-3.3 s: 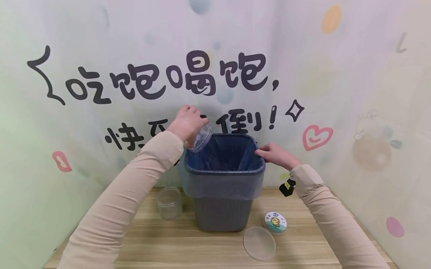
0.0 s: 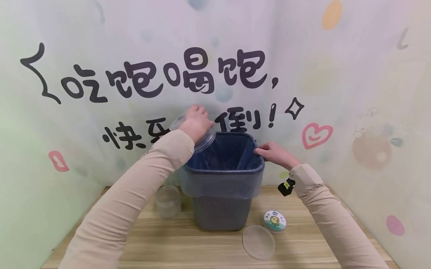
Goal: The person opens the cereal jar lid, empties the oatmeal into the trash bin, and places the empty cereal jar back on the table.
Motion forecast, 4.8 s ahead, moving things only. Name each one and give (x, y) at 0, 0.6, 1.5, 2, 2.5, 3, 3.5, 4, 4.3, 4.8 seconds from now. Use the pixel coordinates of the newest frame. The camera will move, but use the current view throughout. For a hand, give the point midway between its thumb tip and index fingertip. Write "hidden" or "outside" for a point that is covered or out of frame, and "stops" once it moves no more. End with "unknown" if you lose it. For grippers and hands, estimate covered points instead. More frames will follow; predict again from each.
large clear plastic jar: (198, 134) (199, 134) (205, 130) (207, 132) (210, 134) (214, 135) (196, 135) (171, 143) (162, 162) (167, 200)
left hand: (205, 130) (210, 128) (215, 123) (212, 128) unknown

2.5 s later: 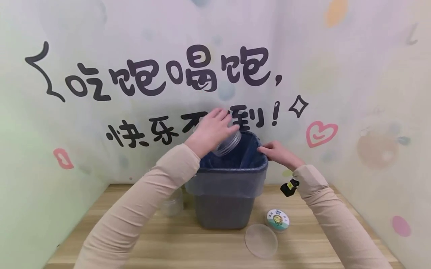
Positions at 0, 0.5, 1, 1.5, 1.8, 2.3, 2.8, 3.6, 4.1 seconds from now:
large clear plastic jar: (213, 132) (216, 134) (198, 133) (173, 141) (165, 161) (170, 198) (176, 212) (180, 224) (180, 224)

